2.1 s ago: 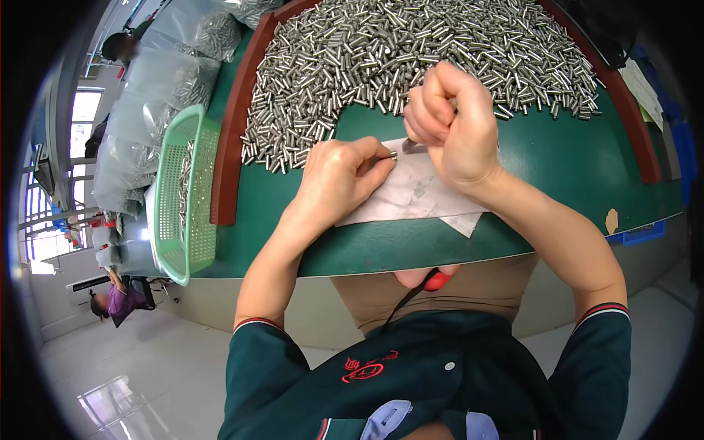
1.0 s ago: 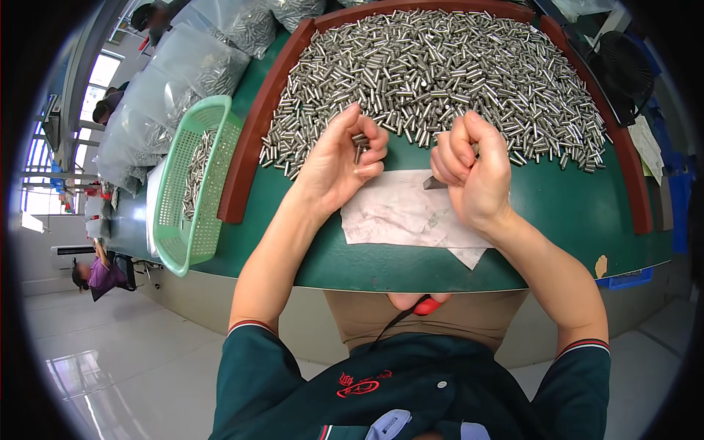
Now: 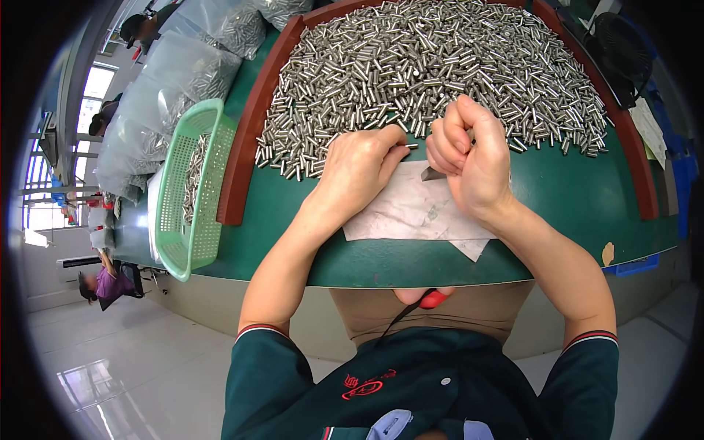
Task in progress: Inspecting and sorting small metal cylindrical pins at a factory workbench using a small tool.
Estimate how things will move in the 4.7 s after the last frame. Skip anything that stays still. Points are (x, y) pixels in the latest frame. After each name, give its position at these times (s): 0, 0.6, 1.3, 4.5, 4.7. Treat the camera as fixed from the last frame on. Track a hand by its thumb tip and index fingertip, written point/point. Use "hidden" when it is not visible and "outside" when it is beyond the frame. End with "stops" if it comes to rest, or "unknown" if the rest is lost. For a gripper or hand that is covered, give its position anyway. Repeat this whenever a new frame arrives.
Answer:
small metal pin: (410, 146) (412, 174) (412, 174) (389, 136) (382, 133)
left hand: (401, 152)/(395, 146) (399, 179)/(393, 176) (401, 179)/(394, 179) (383, 135)/(398, 132) (373, 131)/(393, 129)

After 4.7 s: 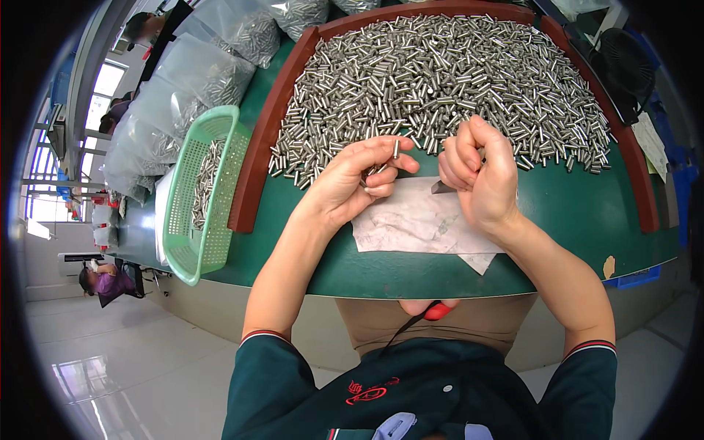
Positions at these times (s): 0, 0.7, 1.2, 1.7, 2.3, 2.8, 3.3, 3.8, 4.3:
small metal pin: hidden hidden hidden hidden hidden hidden (394, 170) (397, 171) (424, 194)
left hand: (388, 147)/(406, 146) (380, 129)/(396, 137) (194, 143)/(173, 147) (337, 185)/(325, 179) (365, 155)/(359, 150) (384, 170)/(379, 162) (388, 175)/(383, 168) (389, 170)/(385, 167) (416, 198)/(410, 193)
right hand: (471, 118)/(476, 165) (485, 114)/(487, 160) (485, 111)/(486, 159) (480, 116)/(483, 162) (475, 117)/(479, 161) (472, 117)/(476, 165) (471, 117)/(474, 165) (469, 119)/(475, 165) (479, 125)/(479, 173)

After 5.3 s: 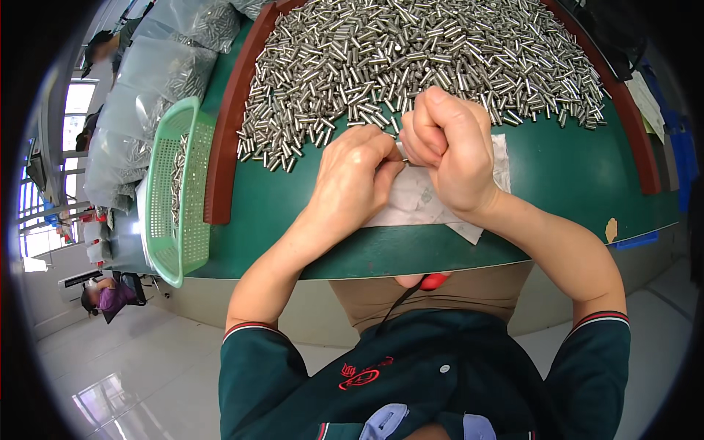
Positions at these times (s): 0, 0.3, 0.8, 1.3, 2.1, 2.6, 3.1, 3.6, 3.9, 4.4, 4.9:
small metal blade tool: (412, 162) (419, 160) (420, 158) (417, 158) (415, 157) (412, 159) (412, 159) (414, 160) (423, 149) stops
small metal pin: (403, 162) (400, 154) (375, 131) hidden hidden hidden hidden hidden hidden hidden hidden
small metal pin: hidden hidden hidden hidden (399, 160) (398, 161) (399, 161) (398, 161) (344, 118) hidden hidden
small metal pin: hidden hidden hidden hidden hidden hidden hidden hidden hidden (372, 129) (409, 168)
left hand: (394, 164)/(388, 162) (391, 158)/(385, 154) (364, 124)/(382, 124) (343, 130)/(342, 123) (391, 163)/(383, 162) (391, 165)/(382, 162) (392, 167)/(383, 165) (389, 162)/(379, 163) (335, 112)/(348, 115) (372, 138)/(369, 129) (393, 169)/(395, 155)
right hand: (428, 97)/(438, 146) (430, 77)/(442, 127) (437, 76)/(449, 127) (436, 75)/(451, 128) (450, 82)/(460, 128) (448, 79)/(457, 131) (440, 78)/(448, 135) (431, 88)/(442, 134) (461, 73)/(468, 122) (455, 76)/(465, 121) (459, 73)/(469, 119)

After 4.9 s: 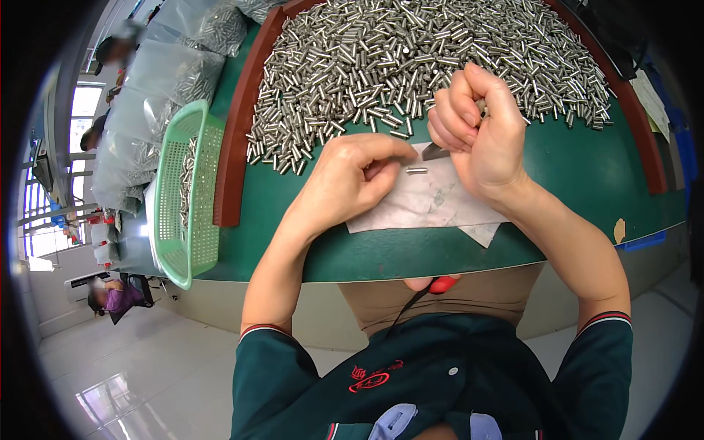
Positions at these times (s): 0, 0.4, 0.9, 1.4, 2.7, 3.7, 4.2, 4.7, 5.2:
small metal pin: hidden hidden hidden hidden (400, 150) (415, 163) (414, 163) (370, 120) (364, 121)
left hand: (400, 172)/(403, 158) (406, 173)/(395, 169) (405, 174)/(396, 171) (406, 173)/(397, 170) (388, 156)/(383, 153) (403, 169)/(395, 167) (404, 168)/(394, 167) (360, 115)/(373, 117) (353, 116)/(372, 111)
right hand: (465, 73)/(475, 120) (463, 75)/(476, 124) (462, 77)/(476, 126) (445, 99)/(458, 142) (458, 79)/(469, 130) unknown

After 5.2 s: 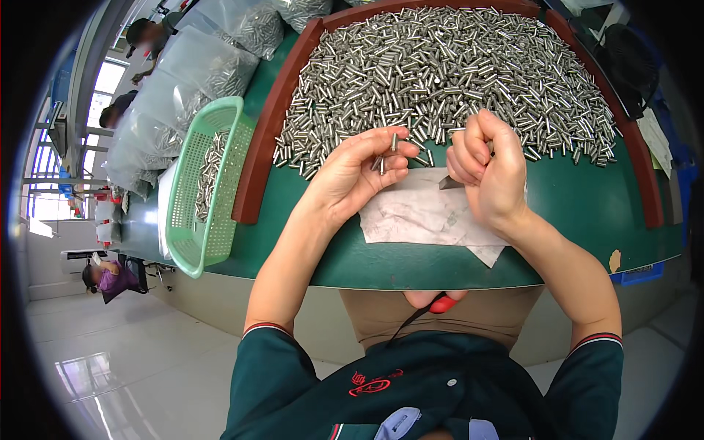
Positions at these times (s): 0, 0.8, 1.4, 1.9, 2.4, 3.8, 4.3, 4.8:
small metal pin: hidden hidden (432, 169) (427, 187) (427, 186) hidden hidden hidden
left hand: (385, 136)/(402, 133) (423, 166)/(416, 160) (422, 174)/(417, 168) (414, 190)/(408, 186) (417, 191)/(410, 187) (405, 152)/(391, 150) (392, 151)/(389, 145) (391, 155)/(387, 151)

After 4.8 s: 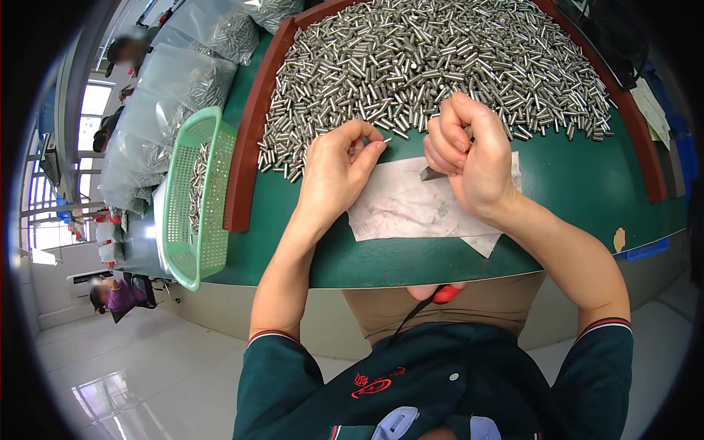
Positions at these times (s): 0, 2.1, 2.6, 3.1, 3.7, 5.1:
small metal blade tool: hidden (437, 167) (435, 167) (434, 167) (424, 171) (426, 178)
small metal pin: (386, 140) hidden hidden hidden (387, 165) (401, 177)
left hand: (375, 148)/(370, 144) (371, 139)/(368, 141) (369, 137)/(366, 141) (381, 149)/(371, 150) (388, 171)/(381, 163) (397, 185)/(391, 176)

